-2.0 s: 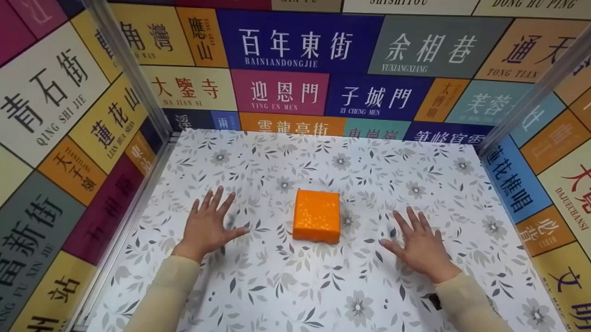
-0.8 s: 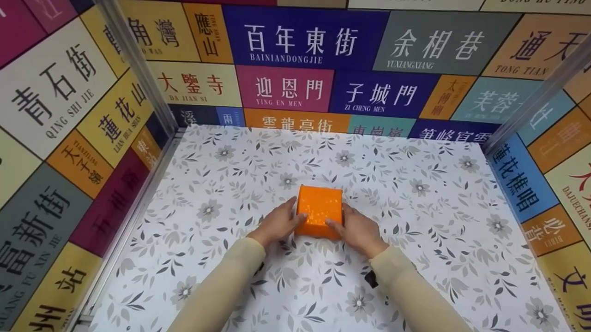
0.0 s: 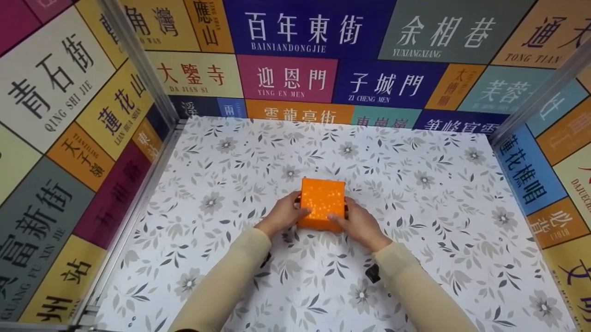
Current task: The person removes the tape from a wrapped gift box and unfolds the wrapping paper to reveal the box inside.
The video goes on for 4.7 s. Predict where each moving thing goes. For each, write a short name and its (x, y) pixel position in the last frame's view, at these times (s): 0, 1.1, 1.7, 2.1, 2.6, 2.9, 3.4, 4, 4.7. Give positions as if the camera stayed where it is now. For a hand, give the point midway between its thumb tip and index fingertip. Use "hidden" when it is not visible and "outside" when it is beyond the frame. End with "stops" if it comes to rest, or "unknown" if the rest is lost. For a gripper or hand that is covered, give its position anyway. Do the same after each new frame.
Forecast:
orange wrapping paper: (322, 204) (323, 213) (321, 216) (321, 219) (322, 212) stops
left hand: (313, 195) (312, 201) (308, 193) (308, 194) (309, 198) (309, 203) (309, 208) stops
right hand: (340, 201) (346, 204) (347, 202) (348, 200) (344, 202) (343, 207) (343, 213) (342, 216) (327, 216)

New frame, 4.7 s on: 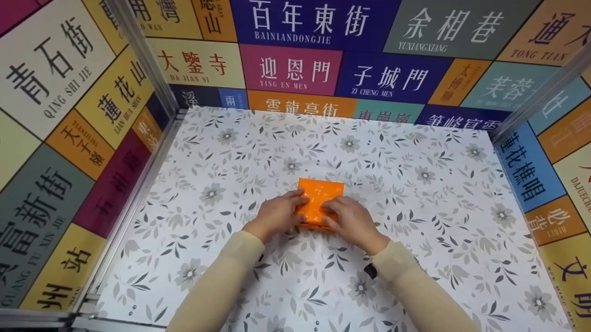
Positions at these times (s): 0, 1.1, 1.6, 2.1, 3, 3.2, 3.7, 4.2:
right hand: (328, 209) (321, 212) (321, 212) (325, 216) (333, 231) (341, 213) (348, 200) (349, 201)

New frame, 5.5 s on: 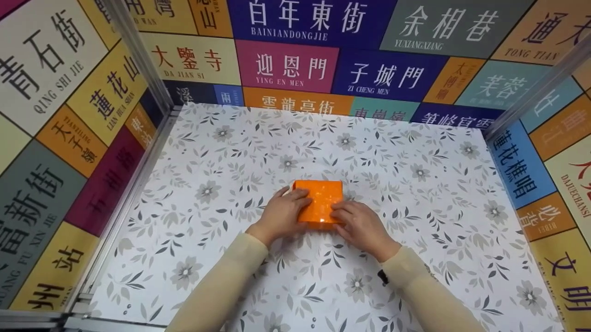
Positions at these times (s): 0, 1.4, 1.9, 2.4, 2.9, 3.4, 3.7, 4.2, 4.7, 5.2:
right hand: (337, 216) (328, 202) (334, 214) (338, 229) (344, 219) (333, 221) (334, 229) (345, 207) stops

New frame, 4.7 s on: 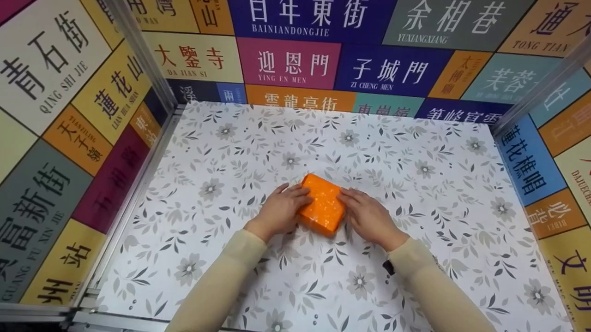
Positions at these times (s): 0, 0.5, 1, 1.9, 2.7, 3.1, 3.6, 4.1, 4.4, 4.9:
right hand: (347, 199) (346, 202) (342, 206) (331, 206) (332, 205) (332, 204) (334, 205) (331, 205) (333, 208) (336, 224)

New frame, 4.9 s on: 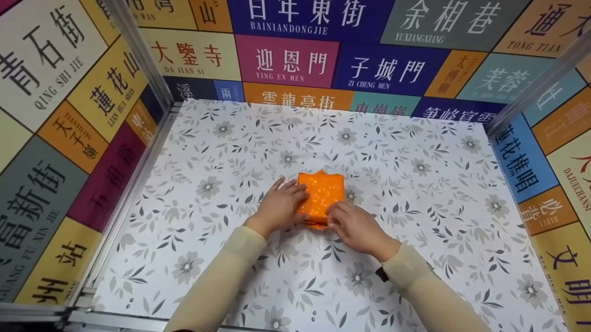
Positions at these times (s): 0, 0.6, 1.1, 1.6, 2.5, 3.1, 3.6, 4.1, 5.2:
orange wrapping paper: (320, 198) (320, 200) (320, 201) (320, 201) (324, 201) (326, 201) (327, 202) (333, 203) (342, 210)
right hand: (335, 221) (340, 216) (330, 203) (326, 204) (338, 198) (353, 197) (365, 195) (390, 196) (376, 221)

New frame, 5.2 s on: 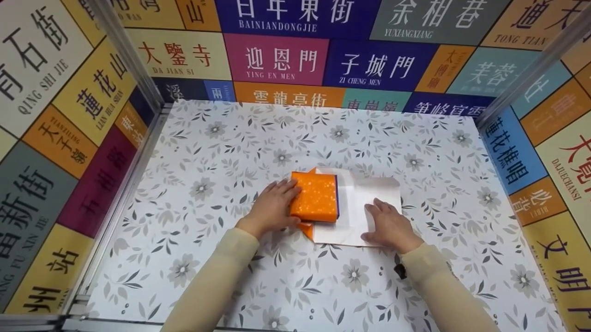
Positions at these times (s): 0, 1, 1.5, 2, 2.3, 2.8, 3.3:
orange wrapping paper: (337, 207) (337, 207) (336, 206) (334, 208) (325, 207) (317, 208) (315, 209)

